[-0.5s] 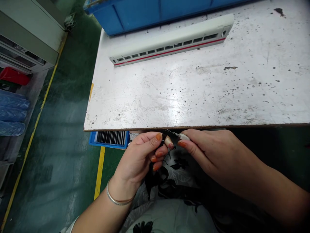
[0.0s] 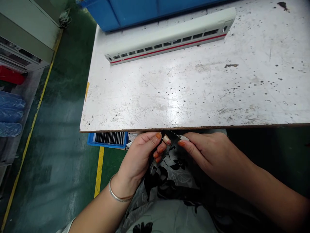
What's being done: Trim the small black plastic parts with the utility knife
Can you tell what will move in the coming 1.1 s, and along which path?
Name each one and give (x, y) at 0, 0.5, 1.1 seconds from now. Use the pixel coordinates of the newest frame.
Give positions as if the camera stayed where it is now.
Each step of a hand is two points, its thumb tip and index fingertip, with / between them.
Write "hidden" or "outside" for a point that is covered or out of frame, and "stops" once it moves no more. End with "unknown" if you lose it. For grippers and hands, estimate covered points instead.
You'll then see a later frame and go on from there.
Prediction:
right hand: (181, 141)/(195, 155) (179, 139)/(188, 151) (180, 137)/(182, 146)

